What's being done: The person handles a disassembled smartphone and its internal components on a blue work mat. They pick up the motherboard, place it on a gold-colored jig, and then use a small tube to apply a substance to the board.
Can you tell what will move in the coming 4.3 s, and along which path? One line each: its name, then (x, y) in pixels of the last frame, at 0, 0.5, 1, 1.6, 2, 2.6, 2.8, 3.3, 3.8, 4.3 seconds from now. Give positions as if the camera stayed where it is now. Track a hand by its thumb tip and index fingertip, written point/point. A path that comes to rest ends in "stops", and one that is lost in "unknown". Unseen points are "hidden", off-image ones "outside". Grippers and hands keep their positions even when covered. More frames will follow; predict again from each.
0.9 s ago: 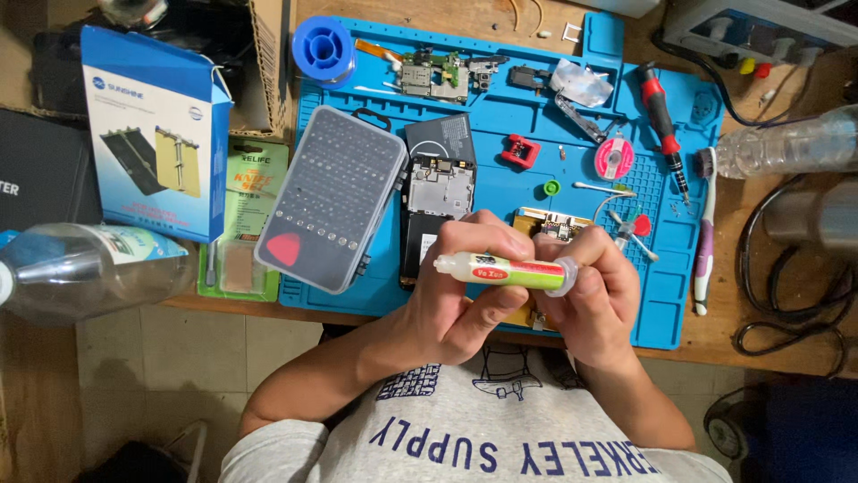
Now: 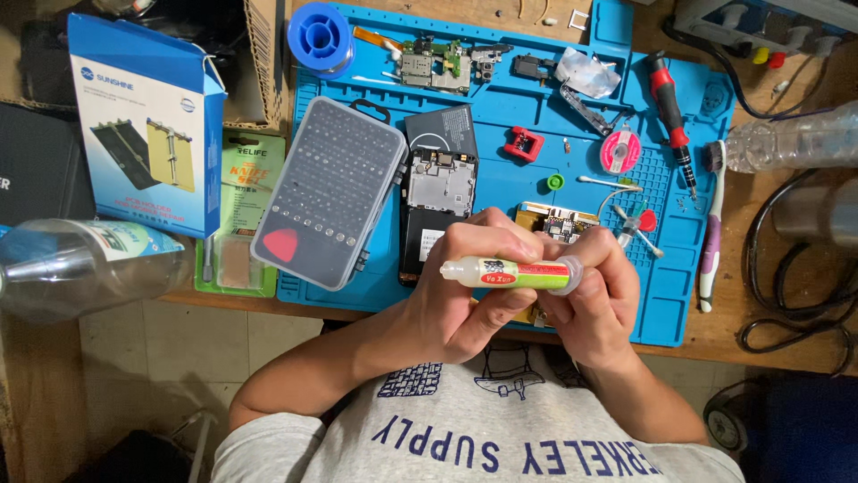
flux tube with green label: (512, 274) (515, 273) (467, 261) (533, 233) (546, 248) (553, 263) (552, 266) (555, 267) (549, 256) (541, 262)
black curved tweezers: hidden hidden hidden (784, 256) (759, 269) (708, 275) (703, 277) (701, 280) (707, 278) (687, 261)
left hand: (531, 301)/(531, 255) (539, 303)/(538, 254) (489, 283)/(477, 251) (551, 238)/(542, 208) (558, 251)/(556, 227) (558, 283)/(564, 237) (555, 286)/(561, 242) (553, 271)/(563, 245) (560, 269)/(558, 231) (547, 272)/(548, 238)
right hand: (588, 275)/(562, 289) (593, 274)/(569, 288) (615, 269)/(601, 272) (760, 263)/(780, 249) (722, 265)/(742, 261) (670, 279)/(689, 266) (665, 282)/(688, 267) (664, 286)/(678, 274) (674, 287)/(689, 272) (662, 259)/(673, 255)

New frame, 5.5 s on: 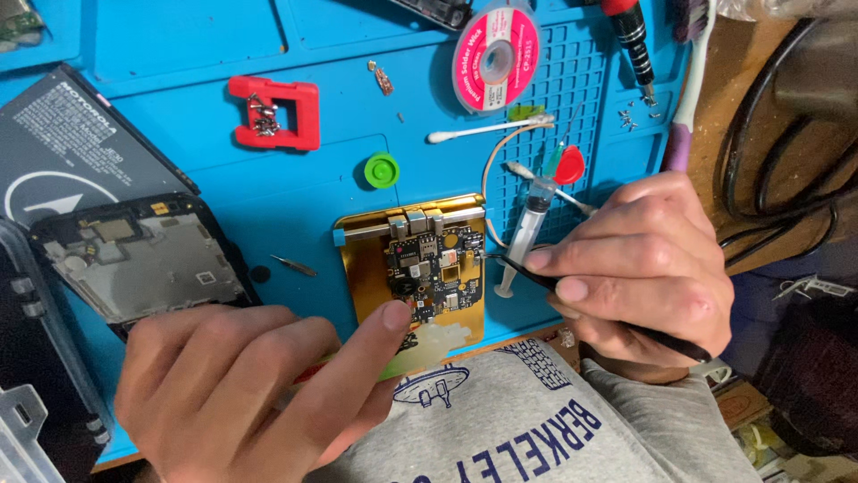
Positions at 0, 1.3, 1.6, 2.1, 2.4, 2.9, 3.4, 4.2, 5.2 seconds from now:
left hand: (408, 378)/(396, 314) (422, 375)/(396, 310) (421, 367)/(403, 311) (423, 385)/(403, 315) (423, 376)/(403, 313) (419, 381)/(405, 317) (426, 373)/(404, 311) (424, 382)/(404, 316) (424, 390)/(404, 319)
right hand: (577, 318)/(564, 290) (568, 312)/(550, 286) (564, 305)/(556, 287) (567, 302)/(556, 284) (569, 302)/(560, 284) (570, 303)/(559, 282) (569, 309)/(553, 285) (573, 320)/(550, 283) (569, 324)/(556, 287)

